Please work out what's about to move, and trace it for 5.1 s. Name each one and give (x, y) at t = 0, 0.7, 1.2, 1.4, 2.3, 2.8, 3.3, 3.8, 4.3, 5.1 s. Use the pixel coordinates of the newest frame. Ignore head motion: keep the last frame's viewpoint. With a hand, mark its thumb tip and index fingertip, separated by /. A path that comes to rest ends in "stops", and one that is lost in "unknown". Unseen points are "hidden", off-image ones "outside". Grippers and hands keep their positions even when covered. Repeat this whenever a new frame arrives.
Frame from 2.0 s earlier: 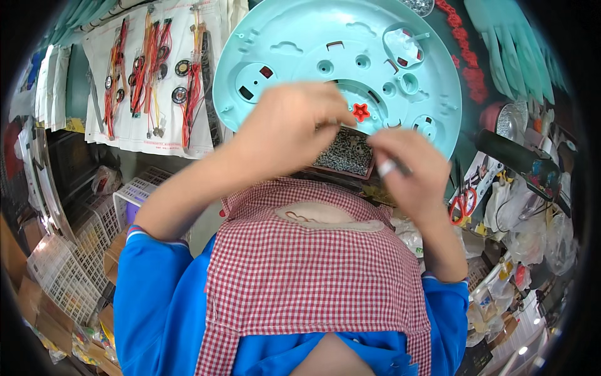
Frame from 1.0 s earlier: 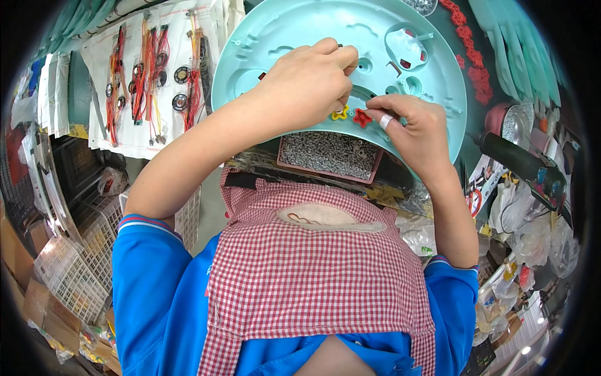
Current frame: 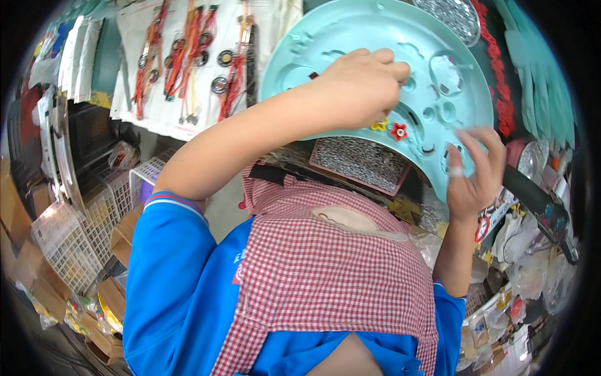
dark electric screwdriver: (535, 199) (531, 193) (533, 229) (515, 252) (512, 237) (504, 243) (483, 221) (477, 228) (501, 244) (522, 203)
wire harness with orange circuit board and speaker: (239, 55) (239, 55) (239, 55) (239, 55) (189, 45) (235, 62) (269, 76) (312, 99) (332, 104) (326, 88)
left hand: (379, 112)/(377, 108) (371, 108)/(371, 104) (383, 111)/(383, 106) (229, 66)/(226, 60) (144, 95)/(135, 91) (232, 64)/(228, 59) unknown
right hand: (449, 145)/(458, 131) (531, 193)/(539, 163) (536, 251)/(547, 186) (511, 288)/(531, 213) (501, 274)/(522, 177) (493, 284)/(514, 176) (459, 253)/(473, 142) (458, 272)/(482, 155) (495, 310)/(541, 188) (524, 279)/(557, 146)

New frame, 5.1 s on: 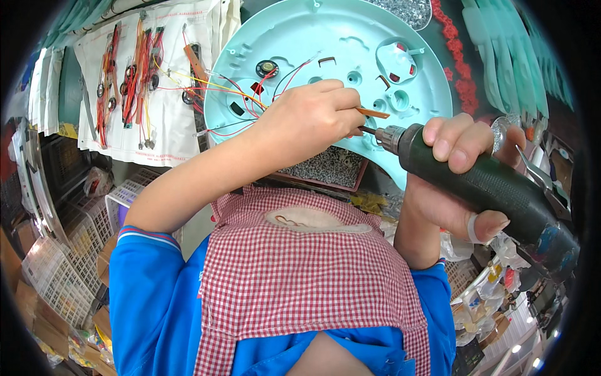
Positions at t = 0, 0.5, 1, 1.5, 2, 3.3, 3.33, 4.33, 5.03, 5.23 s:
dark electric screwdriver: (484, 188) (484, 194) (477, 200) (477, 172) (472, 151) (456, 182) (455, 182) (455, 229) (434, 169) (416, 155)
wire harness with orange circuit board and speaker: (272, 96) (268, 105) (274, 110) (332, 122) (339, 122) (259, 98) (258, 99) (296, 115) (259, 91) (260, 91)
left hand: (348, 131)/(351, 122) (352, 124)/(359, 109) (351, 128)/(356, 124) (322, 114)/(320, 107) (322, 116)/(325, 107) (320, 113)/(320, 109) (321, 112)/(321, 108) (323, 179)/(328, 170) (316, 145)/(308, 124) (315, 142)/(308, 125)
right hand: (496, 265)/(521, 123) (485, 255)/(507, 129) (458, 242)/(478, 119) (479, 214)/(475, 83) (487, 213)/(477, 54) (433, 235)/(445, 87) (426, 233)/(439, 89) (458, 298)/(490, 155) (427, 242)/(435, 71) (391, 234)/(396, 61)

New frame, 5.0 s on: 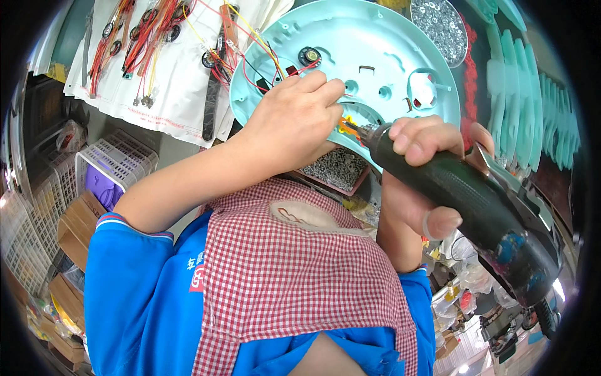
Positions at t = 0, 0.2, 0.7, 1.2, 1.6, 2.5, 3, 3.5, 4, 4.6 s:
dark electric screwdriver: (465, 197) (456, 183) (457, 184) (459, 174) (524, 128) (534, 109) (536, 113) (509, 214) (505, 232) (502, 231)
wire harness with orange circuit board and speaker: (286, 73) (287, 74) (286, 75) (285, 74) (325, 106) (364, 131) (415, 80) stops
left hand: (328, 142)/(328, 121) (328, 139)/(326, 121) (323, 137)/(331, 116) (323, 136)/(334, 113) (306, 73)/(315, 66) (404, 125)/(408, 119) (442, 46)/(442, 38) (415, 138)/(420, 129) (409, 139)/(414, 131) (407, 140)/(419, 137)
right hand: (453, 254)/(480, 119) (424, 244)/(453, 99) (424, 250)/(456, 92) (449, 234)/(470, 84) (541, 161)/(540, 95) (551, 121)/(551, 85) unknown

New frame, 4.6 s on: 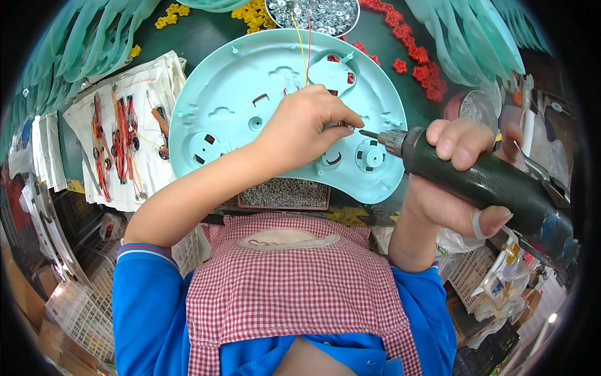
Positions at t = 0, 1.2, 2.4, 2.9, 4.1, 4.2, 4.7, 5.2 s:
dark electric screwdriver: (488, 186) (488, 174) (496, 167) (488, 171) (525, 154) (509, 137) (496, 157) (496, 157)
wire harness with orange circuit board and speaker: (305, 82) (308, 90) (309, 81) (309, 81) (311, 136) (297, 138) (295, 130) (299, 139)
left hand: (346, 134)/(356, 125) (331, 130)/(340, 120) (345, 135)/(338, 121) (338, 132)/(336, 120) (281, 121)/(280, 114) (262, 132)/(259, 129) (294, 119)/(302, 120) (256, 137)/(248, 130)
right hand: (502, 261)/(518, 119) (451, 201)/(454, 90) (503, 243)/(501, 78) (488, 248)/(495, 93) (520, 157)/(518, 114) (491, 128)/(502, 108) (306, 130)/(302, 121) (302, 113)/(289, 105)

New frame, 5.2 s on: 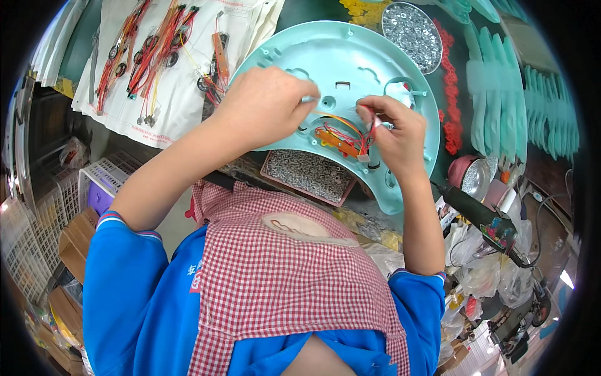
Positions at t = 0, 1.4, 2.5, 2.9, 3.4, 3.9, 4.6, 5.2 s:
teal plastic toy tray shell: (338, 101) (338, 101) (339, 102) (337, 102) (367, 65) outside outside outside
teal plastic toy tray shell: (512, 94) (512, 94) (512, 94) (512, 94) (512, 94) (520, 101) (513, 97) (356, 91)
wire harness with orange circuit board and speaker: (346, 133) (351, 131) (360, 136) (352, 136) (381, 108) outside outside hidden
left hand: (317, 113)/(308, 103) (318, 127)/(323, 121) (341, 169)/(363, 107) (321, 161)/(340, 108) (265, 103)/(280, 93) outside outside (305, 23)/(318, 15)
right hand: (364, 113)/(360, 102) (375, 112)/(365, 93) (386, 139)/(386, 129) (380, 137)/(376, 124) (494, 137)/(503, 133) (519, 136)/(527, 132) (505, 107)/(512, 103) (400, 199)/(403, 181)

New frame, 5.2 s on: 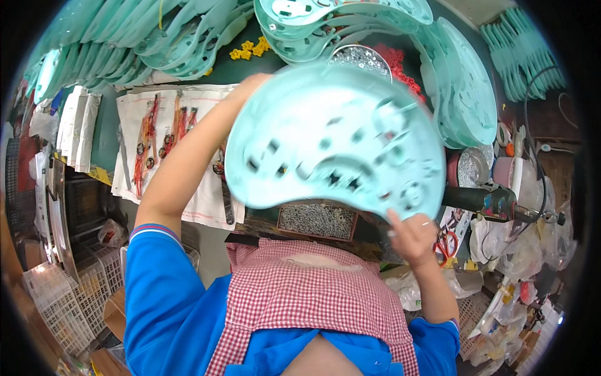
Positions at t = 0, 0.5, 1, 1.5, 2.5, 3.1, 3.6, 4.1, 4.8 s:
teal plastic toy tray shell: (336, 141) (329, 153) stops
red star button: hidden (415, 129) (383, 157) (343, 190) stops
left hand: (281, 98)/(288, 88) (313, 194)/(323, 193) (319, 190)/(321, 188) (322, 187)/(327, 184) (314, 224)/(314, 223) (326, 186)/(330, 178) (320, 173)/(323, 171) (322, 176)/(323, 173) (215, 151)/(210, 146)
right hand: (401, 217)/(394, 201) (423, 129)/(421, 124) (411, 137)/(409, 123) (359, 190)/(345, 187) (342, 232)/(339, 224) (354, 190)/(344, 181) (353, 188)/(345, 180) (353, 191)/(352, 185) (457, 224)/(478, 213)

